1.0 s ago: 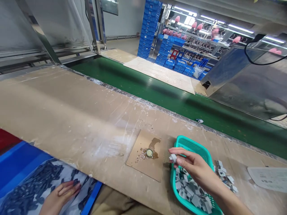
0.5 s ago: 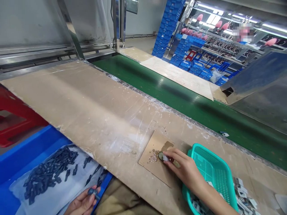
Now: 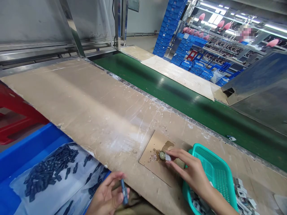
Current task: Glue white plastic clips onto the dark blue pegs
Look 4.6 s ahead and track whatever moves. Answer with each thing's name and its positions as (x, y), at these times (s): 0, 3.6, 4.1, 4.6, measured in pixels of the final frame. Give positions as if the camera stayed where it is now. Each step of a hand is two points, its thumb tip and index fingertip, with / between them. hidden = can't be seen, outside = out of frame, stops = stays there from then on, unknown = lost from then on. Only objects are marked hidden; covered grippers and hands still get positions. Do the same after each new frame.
white plastic clip: (168, 157) (232, 134) stops
dark blue peg: (124, 191) (231, 137) stops
white plastic clip: hidden (175, 157) (164, 157) (167, 175)
dark blue peg: hidden (89, 183) (116, 189) (145, 176)
left hand: (126, 190)/(121, 175) (94, 189)/(85, 180) (116, 193)/(116, 183) (149, 182)/(140, 165)
right hand: (170, 162)/(166, 154) (175, 161)/(170, 155) (168, 160)/(162, 153) (173, 178)/(169, 168)

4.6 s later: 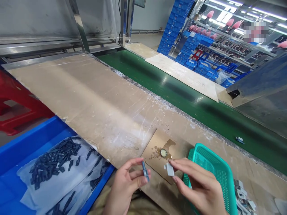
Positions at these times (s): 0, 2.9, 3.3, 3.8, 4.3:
white plastic clip: (170, 170) (241, 136) stops
dark blue peg: (145, 171) (240, 138) stops
white plastic clip: hidden (214, 169) (171, 154) (164, 153) (167, 167)
dark blue peg: hidden hidden (98, 168) (107, 179) (141, 175)
left hand: (150, 177)/(142, 160) (93, 159)/(92, 158) (98, 171)/(98, 166) (109, 182)/(107, 178) (146, 175)/(145, 173)
right hand: (174, 175)/(171, 165) (202, 171)/(197, 165) (172, 157)/(165, 149) (169, 156)/(165, 145) (174, 174)/(175, 157)

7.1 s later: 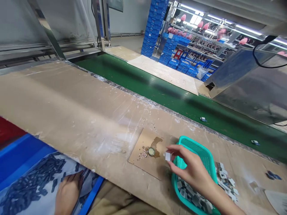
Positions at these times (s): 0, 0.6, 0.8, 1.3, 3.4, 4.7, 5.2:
white plastic clip: (168, 156) (147, 153) (147, 153) (144, 170) (217, 132) stops
dark blue peg: hidden (74, 180) (77, 185) (138, 175) (215, 132) stops
white plastic clip: hidden hidden hidden hidden hidden (186, 164) (155, 154)
left hand: (83, 179)/(82, 174) (80, 183)/(77, 180) (83, 187)/(80, 181) (135, 177)/(137, 177) (91, 171)/(90, 173) unknown
right hand: (171, 160)/(167, 150) (157, 156)/(152, 150) (156, 156)/(151, 150) (161, 173)/(162, 163) (194, 177)/(186, 169) (188, 163)/(182, 155) (155, 158)/(154, 148)

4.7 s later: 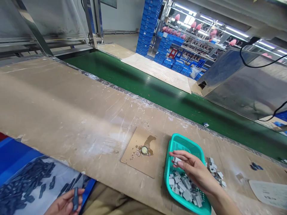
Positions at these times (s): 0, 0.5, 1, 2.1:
white plastic clip: (177, 161) (147, 153) stops
dark blue peg: hidden hidden (107, 200) (119, 200)
right hand: (179, 160)/(173, 153) (148, 157)/(146, 147) (151, 153)/(144, 146) (149, 154)/(143, 148)

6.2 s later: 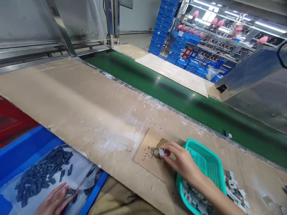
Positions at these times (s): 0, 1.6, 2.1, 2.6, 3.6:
white plastic clip: (162, 152) (151, 176) (147, 180) (147, 174) (156, 193)
dark blue peg: (71, 192) (146, 174) (149, 178) (150, 178) (165, 179)
left hand: (67, 186)/(67, 181) (138, 192)/(141, 183) (142, 207)/(146, 197) (145, 199)/(153, 183) (164, 180)/(169, 194)
right hand: (165, 154)/(159, 150) (160, 187)/(161, 174) (154, 190)/(161, 184) (154, 189)/(165, 177) (167, 190)/(172, 187)

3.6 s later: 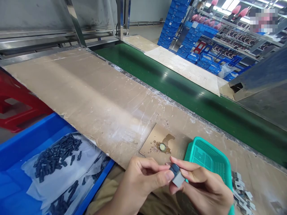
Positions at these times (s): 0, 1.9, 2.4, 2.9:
white plastic clip: (178, 180) (233, 128) stops
dark blue peg: (174, 170) (230, 126) stops
white plastic clip: hidden (199, 152) (166, 147) (168, 147)
dark blue peg: hidden hidden (94, 168) (117, 173)
right hand: (175, 181)/(181, 179) (199, 154)/(190, 144) (169, 148)/(163, 144) (170, 150)/(167, 144)

